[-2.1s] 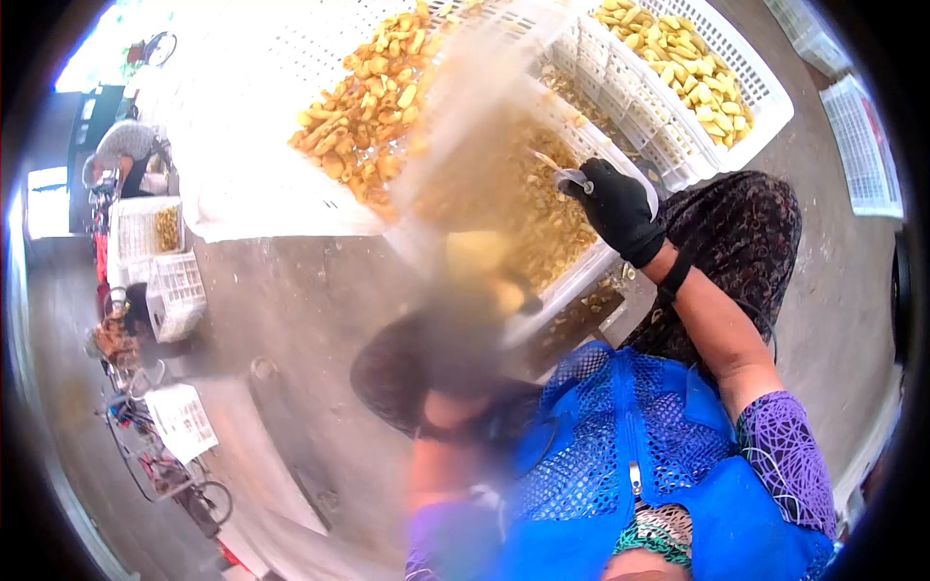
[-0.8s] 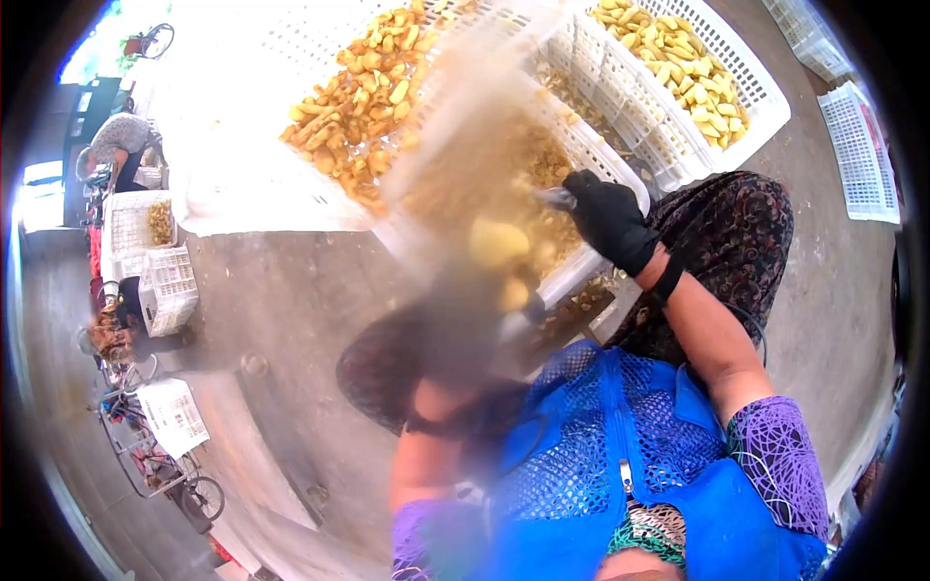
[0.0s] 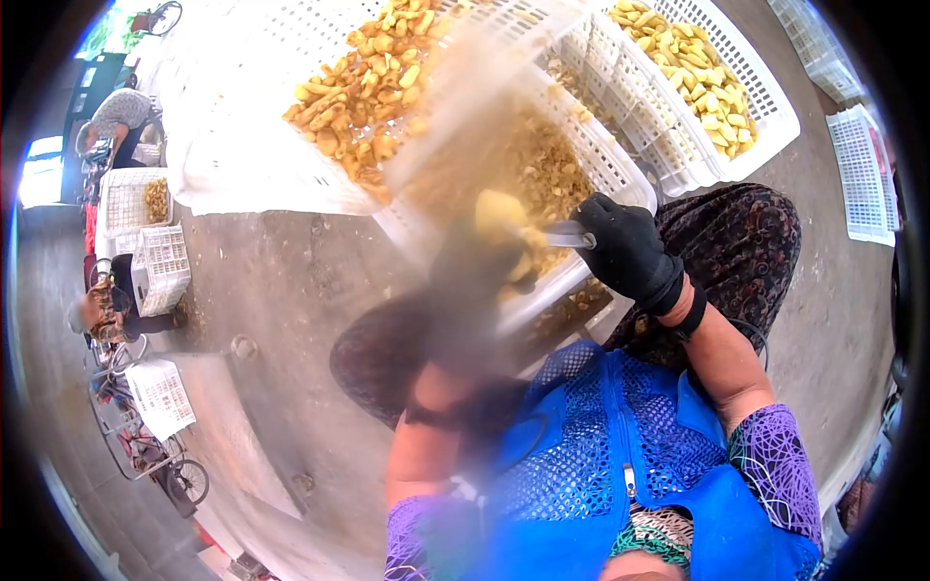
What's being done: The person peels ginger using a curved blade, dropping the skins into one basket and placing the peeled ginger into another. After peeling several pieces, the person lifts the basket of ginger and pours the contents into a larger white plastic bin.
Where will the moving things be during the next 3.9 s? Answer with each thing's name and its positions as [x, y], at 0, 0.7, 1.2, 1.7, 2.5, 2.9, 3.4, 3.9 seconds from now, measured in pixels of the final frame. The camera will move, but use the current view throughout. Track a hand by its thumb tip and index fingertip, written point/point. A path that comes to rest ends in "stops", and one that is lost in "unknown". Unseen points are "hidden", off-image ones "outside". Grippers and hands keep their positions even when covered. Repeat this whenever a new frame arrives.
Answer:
curved peeling knife with round metal end: [567, 237] [565, 235] [571, 191] [608, 162] [574, 237] [575, 238] [581, 266] [589, 187]
knobby piece of ginger: [503, 224] [502, 228] [488, 225] [529, 211] [500, 209] [504, 211] [514, 231] [492, 211]
left hand: [517, 238]/[514, 215] [513, 261]/[524, 230] [497, 263]/[502, 237] [534, 240]/[539, 216] [509, 240]/[505, 194] [505, 241]/[493, 193] [506, 244]/[516, 198] [517, 248]/[518, 227]
right hand: [576, 237]/[580, 221] [581, 225]/[578, 212] [558, 205]/[567, 191] [580, 186]/[573, 183] [568, 259]/[561, 240] [564, 262]/[561, 248] [579, 284]/[580, 273] [575, 218]/[575, 205]

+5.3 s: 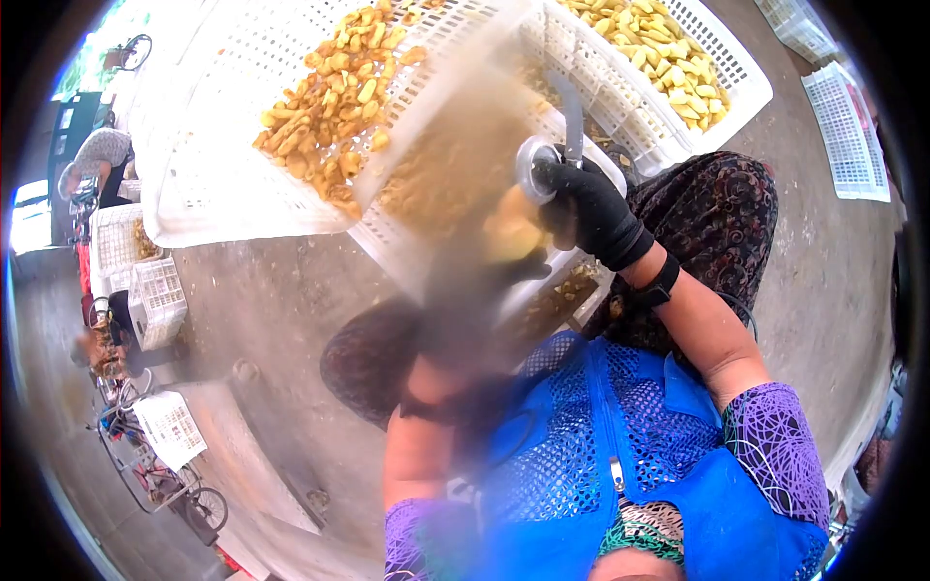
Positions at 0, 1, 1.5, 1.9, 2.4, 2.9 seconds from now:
curved peeling knife with round metal end: [567, 142] [562, 153] [552, 163] [576, 138] [658, 141] [578, 167]
knobby piece of ginger: [511, 229] [485, 224] [474, 216] [471, 208] [458, 230] [477, 231]
left hand: [559, 276]/[544, 225] [505, 260]/[500, 218] [501, 237]/[488, 195] [490, 238]/[487, 206] [492, 246]/[470, 220] [512, 255]/[495, 238]
right hand: [540, 166]/[533, 164] [539, 172]/[540, 158] [527, 184]/[517, 163] [548, 160]/[550, 155] [691, 172]/[673, 134] [581, 180]/[564, 195]

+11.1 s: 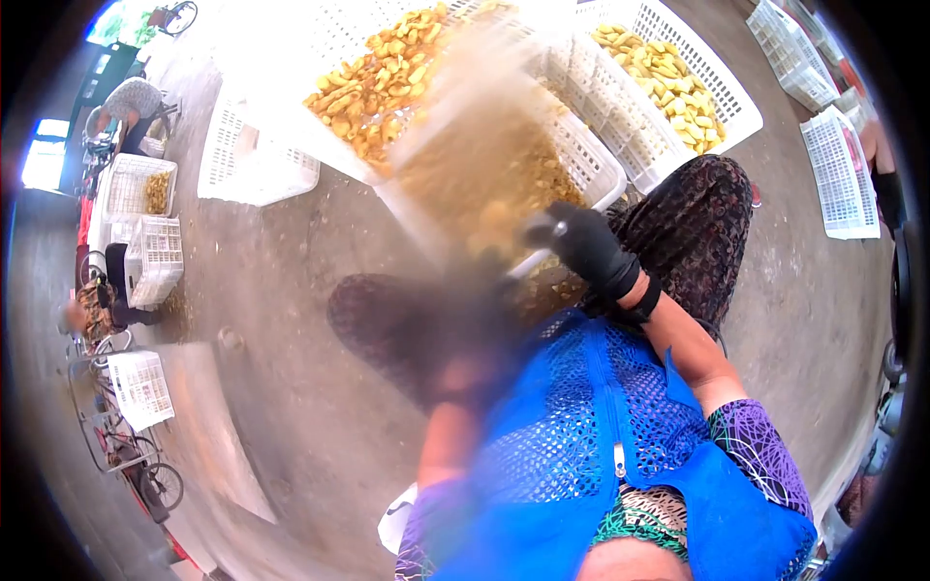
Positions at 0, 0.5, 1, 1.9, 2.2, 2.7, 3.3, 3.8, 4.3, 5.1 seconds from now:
curved peeling knife with round metal end: [543, 229] [545, 235] [544, 247] [549, 232] [551, 229] [548, 240] [543, 248] [537, 262] [533, 255] [538, 252]
right hand: [536, 233]/[540, 224] [541, 249]/[537, 234] [539, 254]/[523, 250] [550, 250]/[538, 234] [545, 248]/[534, 234] [543, 266]/[531, 252] [533, 257]/[544, 250] [540, 262]/[553, 251] [523, 262]/[535, 249] [528, 252]/[534, 245]

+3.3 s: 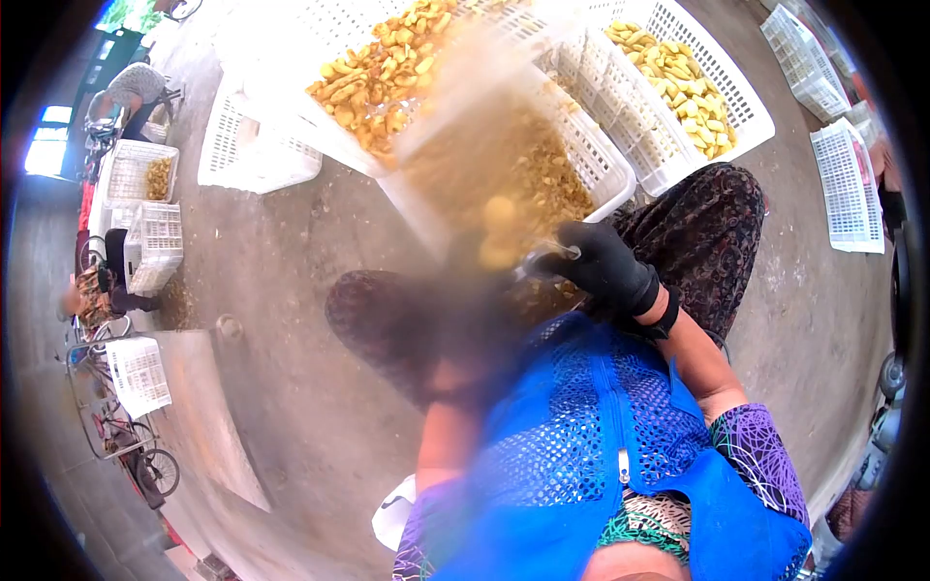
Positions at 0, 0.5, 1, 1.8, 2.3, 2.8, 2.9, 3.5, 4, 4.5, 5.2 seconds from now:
right hand: [540, 260]/[551, 254] [547, 265]/[560, 255] [529, 265]/[542, 252] [534, 255]/[541, 248] [537, 254]/[544, 254] [540, 248]/[548, 243] [543, 244]/[548, 243] [536, 256]/[555, 250] [543, 268]/[554, 258] [536, 264]/[544, 257] [550, 244]/[555, 240]

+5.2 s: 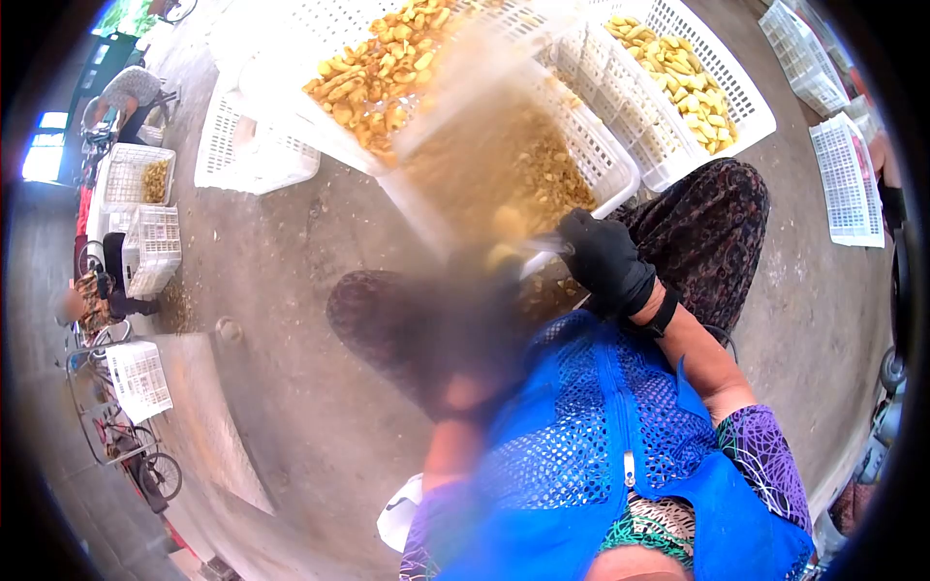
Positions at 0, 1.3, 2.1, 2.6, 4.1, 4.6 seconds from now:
curved peeling knife with round metal end: [545, 245] [580, 181] [551, 242] [536, 240] [560, 250] [571, 244]
knobby piece of ginger: [507, 234] [496, 242] [505, 229] [508, 228] [523, 231] [527, 236]
left hand: [513, 260]/[508, 234] [501, 252]/[498, 237] [526, 252]/[526, 230] [536, 255]/[538, 234] [543, 253]/[542, 226] [534, 256]/[539, 230]
right hand: [556, 245]/[561, 240] [567, 213]/[564, 197] [554, 239]/[569, 231] [565, 226]/[564, 222] [552, 252]/[564, 243] [576, 267]/[562, 248]

